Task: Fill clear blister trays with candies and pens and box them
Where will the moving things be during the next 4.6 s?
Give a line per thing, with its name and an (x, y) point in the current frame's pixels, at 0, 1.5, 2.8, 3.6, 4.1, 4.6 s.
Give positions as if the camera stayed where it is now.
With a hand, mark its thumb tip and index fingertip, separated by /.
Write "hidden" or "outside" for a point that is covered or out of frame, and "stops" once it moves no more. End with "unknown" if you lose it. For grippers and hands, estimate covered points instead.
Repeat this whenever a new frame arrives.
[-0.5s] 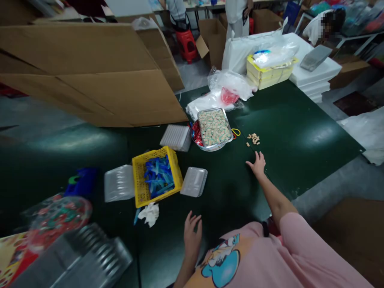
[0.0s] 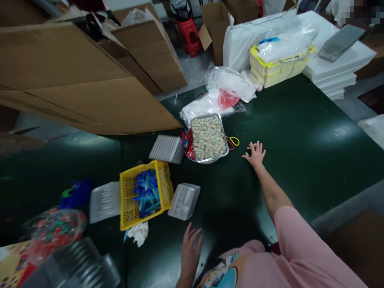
pile of small tan candies: (253, 147) (261, 166) (223, 212) (170, 267) hidden hidden
left hand: (200, 237)/(202, 232) (211, 234)/(212, 230) (219, 205)/(223, 204) (161, 259)/(166, 264) (142, 270)/(145, 268) (135, 276)/(138, 264)
right hand: (243, 154)/(251, 143) (259, 165)/(256, 163) (248, 177)/(251, 168) (221, 222)/(227, 217) (139, 263)/(146, 258) (145, 263)/(148, 258)

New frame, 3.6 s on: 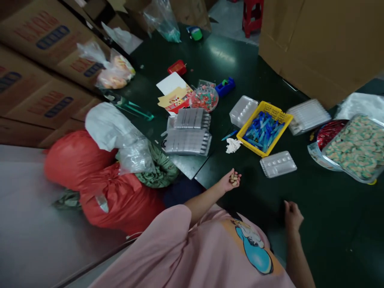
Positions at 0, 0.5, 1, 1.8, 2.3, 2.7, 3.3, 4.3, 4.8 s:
pile of small tan candies: (234, 178) hidden hidden (219, 157) stops
dark wiping cloth: hidden hidden hidden (161, 115) (163, 117) (125, 102) (244, 170) (290, 200) outside
left hand: (235, 169)/(236, 175) (221, 160)/(221, 160) (218, 159)/(221, 154) (162, 125)/(160, 121) (164, 117)/(162, 116) (117, 101)/(114, 100) (223, 179)/(228, 178) (283, 212)/(287, 208) (275, 212)/(278, 208)
right hand: (285, 202)/(286, 203) (222, 155)/(222, 156) (221, 157)/(221, 157) (224, 163)/(224, 161) (227, 168)/(227, 167) (222, 159)/(223, 158) (239, 175)/(247, 167) (282, 204)/(281, 202) outside

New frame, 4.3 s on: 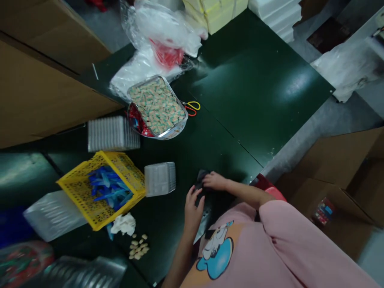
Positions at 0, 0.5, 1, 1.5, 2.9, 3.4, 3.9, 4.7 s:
dark wiping cloth: (202, 178) (271, 140) (191, 149) hidden (192, 74) (256, 87) (248, 75) (243, 57)
red and yellow scissors: (191, 107) (191, 107) (191, 107) (190, 103) (186, 106) (189, 104) (193, 104) (207, 92)
left hand: (202, 197)/(202, 190) (205, 201)/(205, 194) (213, 176)/(213, 170) (209, 112)/(201, 106) (200, 113)/(198, 112) (200, 110)/(201, 111) (202, 108)/(202, 110) (215, 97)/(213, 99)
right hand: (208, 184)/(207, 184) (269, 144)/(262, 141) (201, 159)/(195, 156) unknown

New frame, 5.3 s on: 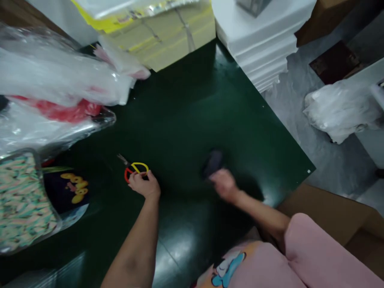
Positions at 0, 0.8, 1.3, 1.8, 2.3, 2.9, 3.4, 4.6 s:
dark wiping cloth: (212, 164) (322, 194) (199, 189) (190, 78) (220, 68) (231, 122) (283, 129) (195, 140)
red and yellow scissors: (134, 169) (135, 170) (136, 171) (132, 171) (131, 173) (134, 174) (136, 175) (141, 160)
right hand: (222, 188)/(215, 183) (315, 206)/(307, 195) (209, 199)/(202, 194) (191, 89)/(189, 83) (216, 76)/(219, 69) (236, 133)/(230, 128) (284, 130)/(281, 126) (206, 170)/(203, 158)

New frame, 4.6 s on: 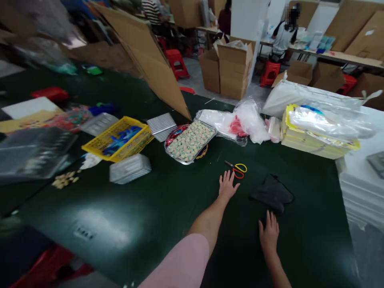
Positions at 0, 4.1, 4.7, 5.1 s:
left hand: (239, 184)/(234, 172) outside outside outside
right hand: (259, 220)/(265, 209) outside/(267, 286) outside/(268, 286) outside/(208, 281)

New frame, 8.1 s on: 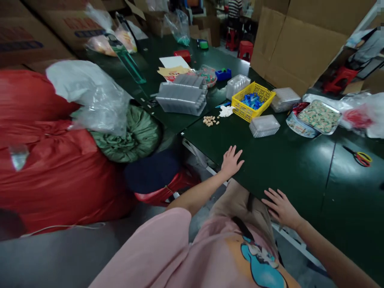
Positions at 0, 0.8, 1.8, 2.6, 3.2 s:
small stack of clear blister trays: (265, 126) (265, 126) (265, 126) (274, 146) (276, 159)
left hand: (243, 161)/(241, 151) (220, 128)/(211, 114) (232, 118)/(231, 115) (272, 144)/(267, 139) (272, 151)/(270, 149)
right hand: (272, 208)/(261, 201) (270, 208)/(260, 201) (270, 207)/(259, 199) (277, 197)/(275, 187) (374, 187)/outside

